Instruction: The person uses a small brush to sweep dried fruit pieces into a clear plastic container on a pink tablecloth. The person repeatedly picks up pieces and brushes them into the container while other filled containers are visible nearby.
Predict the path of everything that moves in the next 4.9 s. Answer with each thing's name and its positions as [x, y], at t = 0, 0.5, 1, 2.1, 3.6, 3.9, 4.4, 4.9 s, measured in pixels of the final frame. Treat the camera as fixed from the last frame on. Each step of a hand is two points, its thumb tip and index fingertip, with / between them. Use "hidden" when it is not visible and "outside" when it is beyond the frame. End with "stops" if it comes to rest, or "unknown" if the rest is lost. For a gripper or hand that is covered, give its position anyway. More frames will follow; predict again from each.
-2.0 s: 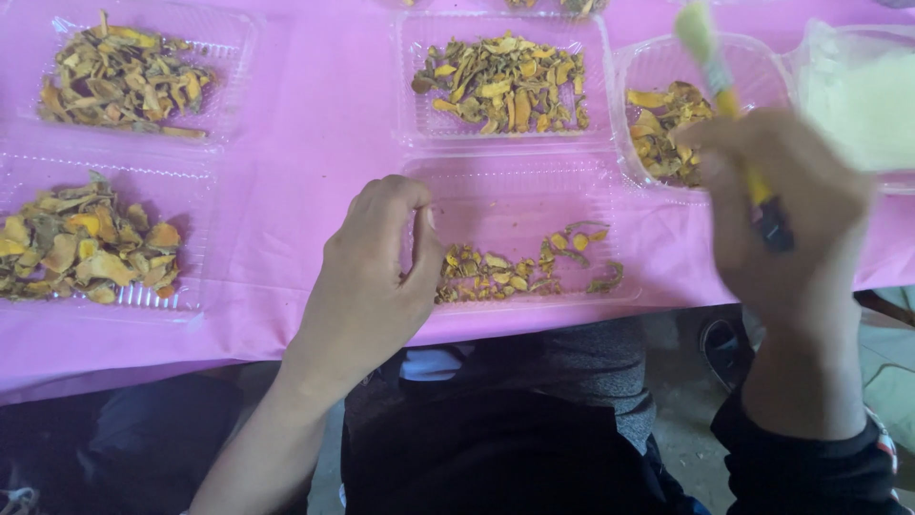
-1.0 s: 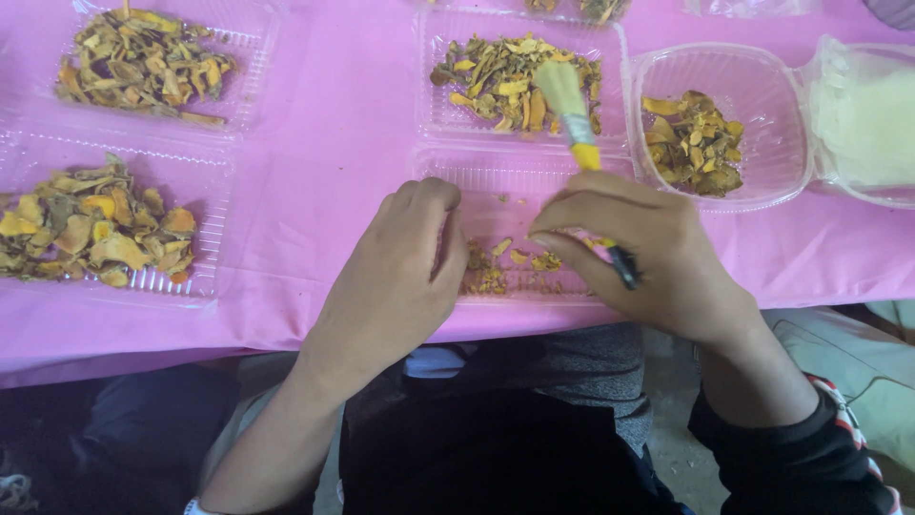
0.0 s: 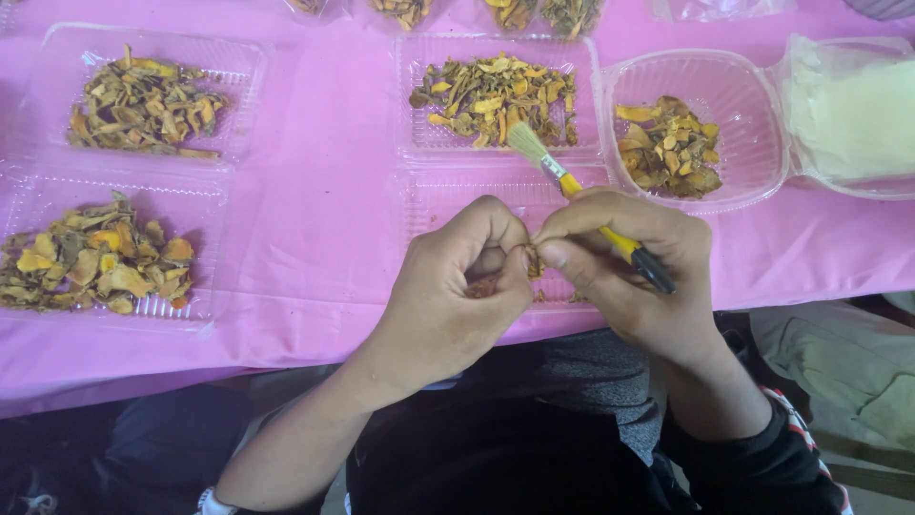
small yellow-handled paintbrush: [572, 187] [607, 301] [610, 303] [539, 213] [600, 321] [589, 328] [569, 290] [555, 163]
small brownish-yellow dried fruit piece: [532, 259] [500, 223] [502, 222] [514, 261] [493, 220] [496, 221] [506, 218] [518, 215]
left hand: [521, 262]/[510, 275] [494, 235]/[475, 252] [494, 235]/[484, 253] [504, 259]/[499, 275] [487, 246]/[477, 255] [488, 242]/[477, 255] [480, 226]/[474, 238] [519, 231]/[508, 246]
right hand: [549, 246]/[537, 240] [663, 360]/[625, 294] [693, 385]/[638, 320] [524, 252]/[519, 245] [635, 371]/[608, 327] [618, 363]/[599, 328] [616, 318]/[589, 285] [525, 223]/[523, 199]

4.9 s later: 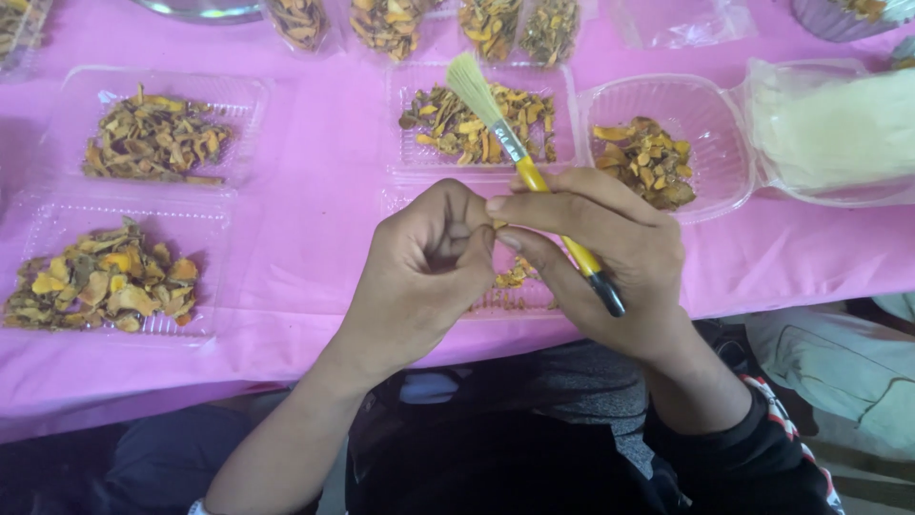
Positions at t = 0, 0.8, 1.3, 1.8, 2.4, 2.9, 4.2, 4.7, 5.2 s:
small yellow-handled paintbrush: [530, 175] [579, 182] [491, 211] [534, 166] [579, 222] [555, 307] [529, 229] [537, 228] [578, 312]
small yellow dried fruit piece: hidden hidden hidden [499, 236] [470, 232] [469, 235] [509, 255] [484, 247] [477, 238]
left hand: [501, 238]/[490, 251] [401, 231]/[409, 184] [396, 247]/[407, 209] [462, 249]/[468, 247] [471, 250]/[453, 272] [471, 249]/[463, 272] [499, 273]/[500, 285] [484, 276]/[459, 287] [473, 268]/[451, 280]
right hand: [506, 230]/[502, 208] [591, 230]/[537, 216] [484, 280]/[487, 282] [507, 245]/[509, 236] [609, 291]/[564, 231] [628, 365]/[593, 310] [514, 268]/[514, 247] [536, 257]/[534, 251] [604, 353]/[586, 311]

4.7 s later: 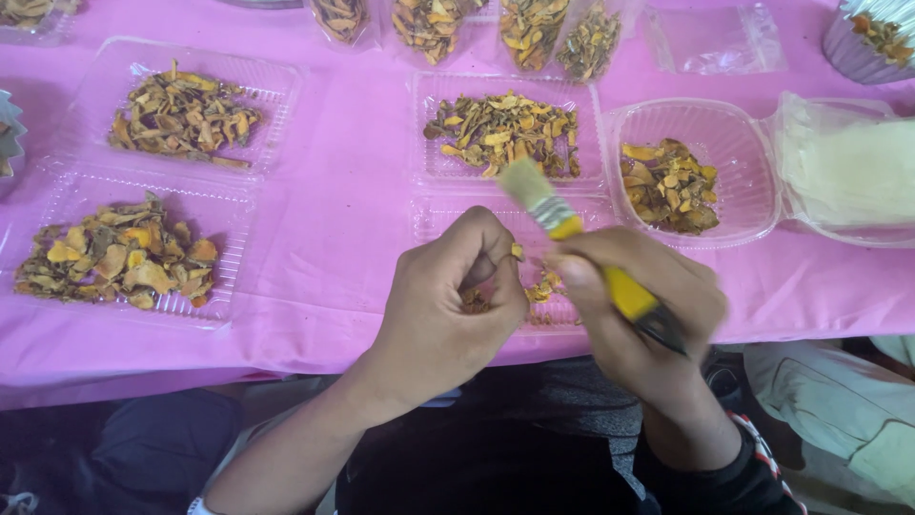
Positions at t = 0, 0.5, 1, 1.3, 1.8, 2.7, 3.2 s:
small yellow-handled paintbrush: [572, 236] [608, 322] [602, 328] [556, 221] [745, 136] [627, 239] [621, 237]
left hand: [512, 280]/[489, 288] [499, 271]/[480, 280] [497, 267]/[486, 277] [515, 299]/[510, 291] [439, 246]/[443, 243] [428, 253]/[426, 247] [435, 256]/[436, 260]
right hand: [570, 265]/[566, 259] [632, 365]/[617, 322] [620, 344]/[593, 329] [534, 272]/[534, 243] [710, 161]/[707, 167] [574, 318]/[555, 318] [573, 299]/[555, 291]

